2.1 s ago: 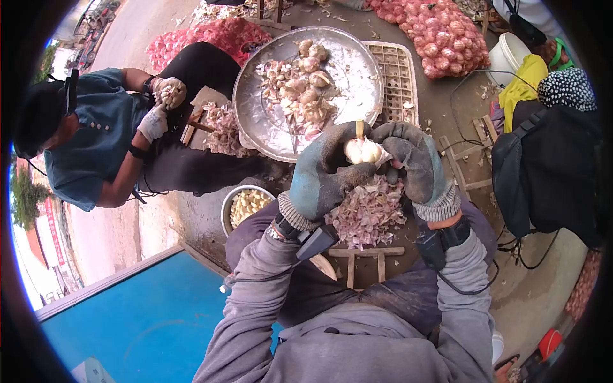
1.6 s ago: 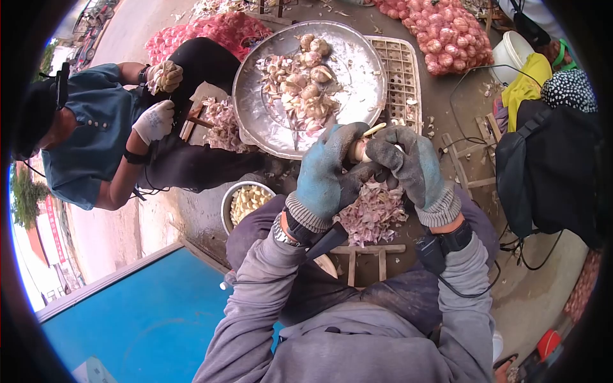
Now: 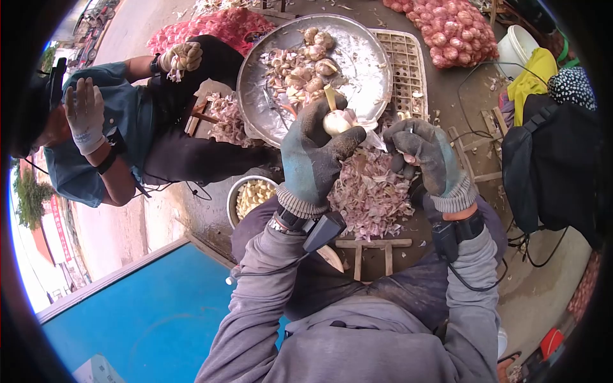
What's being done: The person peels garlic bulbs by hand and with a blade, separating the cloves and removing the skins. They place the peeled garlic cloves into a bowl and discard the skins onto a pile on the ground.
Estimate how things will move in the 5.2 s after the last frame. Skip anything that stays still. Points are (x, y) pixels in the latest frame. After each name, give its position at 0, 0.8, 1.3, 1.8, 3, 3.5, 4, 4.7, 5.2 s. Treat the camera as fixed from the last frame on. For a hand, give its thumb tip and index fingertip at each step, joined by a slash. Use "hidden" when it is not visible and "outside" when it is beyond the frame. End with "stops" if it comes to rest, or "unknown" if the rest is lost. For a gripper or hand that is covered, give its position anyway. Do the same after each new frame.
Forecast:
garlic bulb and its cloves: (338, 123) (375, 141) (373, 138) (374, 145) (374, 130) (367, 131) (380, 136) (383, 137) (395, 147)
left hand: (363, 132)/(343, 106) (379, 157)/(373, 124) (379, 150)/(371, 120) (379, 158)/(376, 131) (381, 144)/(371, 110) (371, 142)/(362, 108) (381, 148)/(381, 120) (374, 141)/(377, 134) (382, 154)/(387, 138)
right hand: (399, 135)/(390, 136) (398, 139)/(386, 134) (402, 130)/(387, 128) (383, 140)/(379, 138) (408, 140)/(395, 129) (390, 143)/(380, 133) (391, 136)/(387, 138) (386, 149)/(382, 145) (391, 161)/(386, 154)

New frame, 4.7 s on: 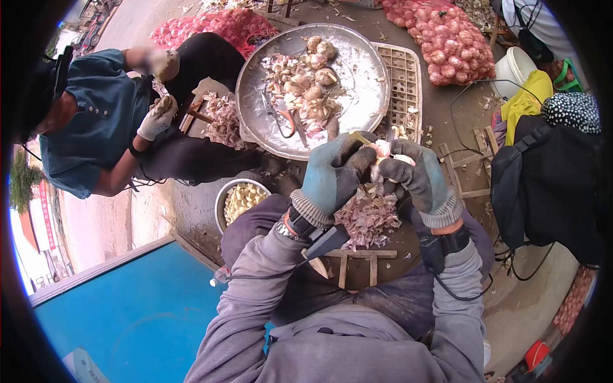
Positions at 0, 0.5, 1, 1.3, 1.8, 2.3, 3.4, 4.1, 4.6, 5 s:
garlic bulb and its cloves: (379, 150) (390, 160) (384, 165) (382, 165) (367, 169) (370, 177) (370, 186) (370, 215) (349, 188) (333, 168)
garlic stalks with papery skins: hidden hidden (392, 198) (392, 194) (389, 188) (393, 211) (394, 217) (400, 246) (377, 214) (359, 204)
left hand: (370, 153)/(373, 147) (377, 166)/(383, 151) (371, 162)/(387, 157) (371, 159)/(388, 159) (357, 153)/(369, 148) (381, 189)/(384, 177) (381, 202)/(388, 187) (382, 231)/(391, 216) (335, 162)/(339, 148) (309, 125)/(312, 117)
right hand: (381, 162)/(377, 158) (385, 174)/(380, 167) (399, 177)/(391, 174) (400, 174)/(393, 172) (388, 187)/(391, 185) (383, 203)/(385, 198) (392, 194)/(385, 198) (388, 239)/(380, 224) (376, 212)/(379, 213) (366, 181)/(360, 196)

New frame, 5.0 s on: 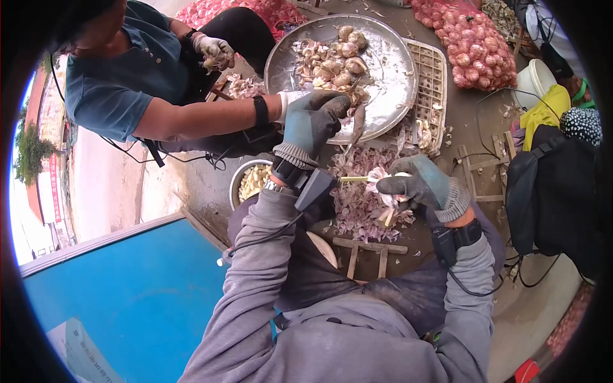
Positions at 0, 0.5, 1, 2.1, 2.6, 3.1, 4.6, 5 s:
garlic bulb and its cloves: (363, 146) (346, 123) (390, 132) (372, 140) (379, 141) (379, 154) (335, 142) (342, 182)
single white garlic clove: hidden hidden hidden hidden (396, 115) (400, 112) (342, 95) (356, 143)
left hand: (342, 105)/(345, 98) (336, 103)/(357, 104) (405, 146)/(400, 117) (379, 118)/(391, 103) (368, 107)/(391, 108) (388, 141)/(396, 122) (338, 102)/(354, 97) (353, 108)/(367, 101)
right hand: (393, 164)/(384, 179) (380, 181)/(381, 172) (367, 123)/(375, 99) (381, 134)/(379, 117) (409, 115)/(405, 99) (418, 119)/(415, 102) (411, 133)/(420, 120) (423, 128)/(424, 123)

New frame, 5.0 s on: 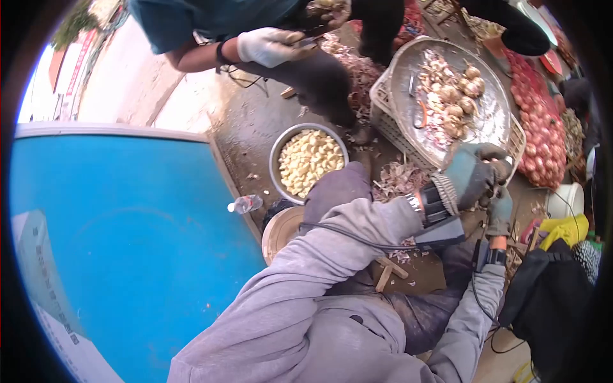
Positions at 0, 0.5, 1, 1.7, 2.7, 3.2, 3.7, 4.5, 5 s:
garlic bulb and its cloves: (468, 212) (452, 256) (432, 297) (439, 320) (425, 326) (426, 328) (435, 305) hidden hidden
small metal blade: hidden hidden (468, 307) (475, 333) (471, 327) (467, 324) (471, 328) (472, 324) (471, 322)
single white garlic clove: (493, 189) (478, 246) (455, 297) (453, 321) (453, 315) (451, 318) (450, 309) stops
left hand: (507, 165)/(507, 163) (513, 232)/(510, 235) (453, 307)/(460, 294) (450, 326)/(460, 316) (449, 321)/(454, 309) (450, 323)/(455, 308) (447, 312)/(450, 305) stops
right hand: (489, 189)/(490, 184) (488, 251)/(488, 234) (458, 318)/(459, 286) (472, 338)/(474, 322) (472, 329)/(470, 316) (471, 327)/(468, 313) (469, 328)/(472, 316) (472, 325)/(471, 312) (473, 324)/(472, 309)

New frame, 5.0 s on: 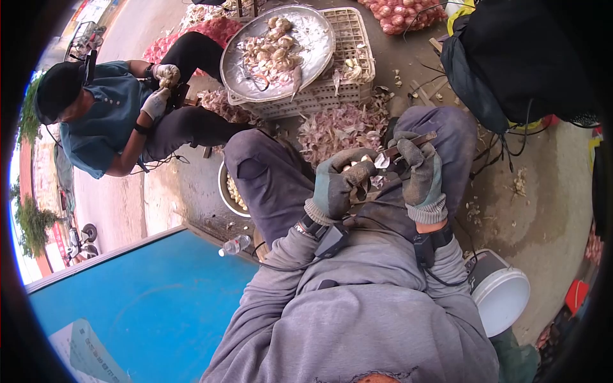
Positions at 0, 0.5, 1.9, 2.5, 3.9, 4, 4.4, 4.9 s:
garlic bulb and its cloves: hidden (359, 171) (237, 198) (237, 212) (233, 206) (232, 206) (223, 205) (251, 185)
small metal blade: (407, 146) (404, 149) (360, 152) (353, 154) (339, 151) (339, 150) (338, 151) (322, 136)
single white garlic clove: (367, 160) (374, 163) (224, 169) hidden hidden hidden hidden hidden
left hand: (369, 164)/(372, 155) (375, 171)/(372, 158) (218, 176)/(230, 165) (223, 200)/(230, 196) (219, 197)/(228, 196) (219, 197)/(227, 195) (204, 198)/(220, 187) (236, 171)/(253, 153)
right hand: (406, 142)/(396, 136) (396, 151)/(391, 141) (352, 161)/(350, 158) (344, 159)/(347, 159) (331, 151)/(335, 155) (331, 152)/(336, 155) (332, 152)/(336, 156) (315, 141)/(312, 134)

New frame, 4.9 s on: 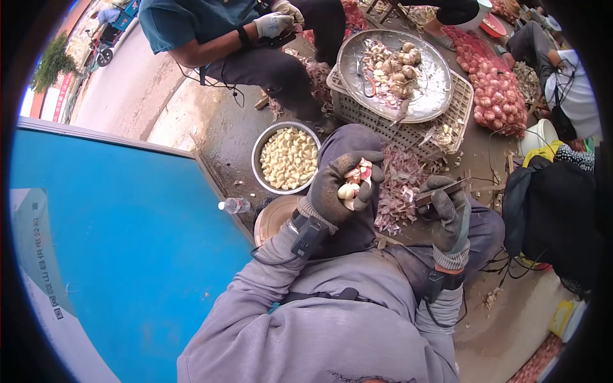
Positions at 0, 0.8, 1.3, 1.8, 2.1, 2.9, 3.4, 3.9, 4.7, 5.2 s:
garlic bulb and its cloves: (354, 183) (402, 226) (402, 225) (403, 229) (405, 231) (405, 227) (407, 233) (402, 232) (398, 230) (408, 217)
small metal blade: (442, 191) (454, 207) (455, 211) (453, 220) (453, 221) (465, 220) (438, 218) (444, 224) (453, 213) (445, 216)
single pink-skinned garlic clove: hidden (420, 212) (419, 210) (419, 210) (421, 214) (420, 214) (424, 216) (426, 227) (434, 211) (426, 210)
left hand: (352, 162)/(374, 158) (414, 223)/(427, 206) (419, 212)/(428, 205) (416, 203)/(424, 205) (420, 209)/(427, 210) (418, 207)/(428, 207) (421, 210)/(428, 210) (419, 212)/(427, 215) (414, 219)/(422, 208) (424, 217)/(427, 203)
right hand: (438, 192)/(431, 182) (440, 212)/(440, 197) (442, 212)/(444, 198) (439, 218)/(442, 205) (440, 220)/(440, 212) (456, 219)/(452, 212) (426, 222)/(427, 213) (436, 227)/(428, 224) (437, 213)/(440, 209) (434, 214)/(431, 212)

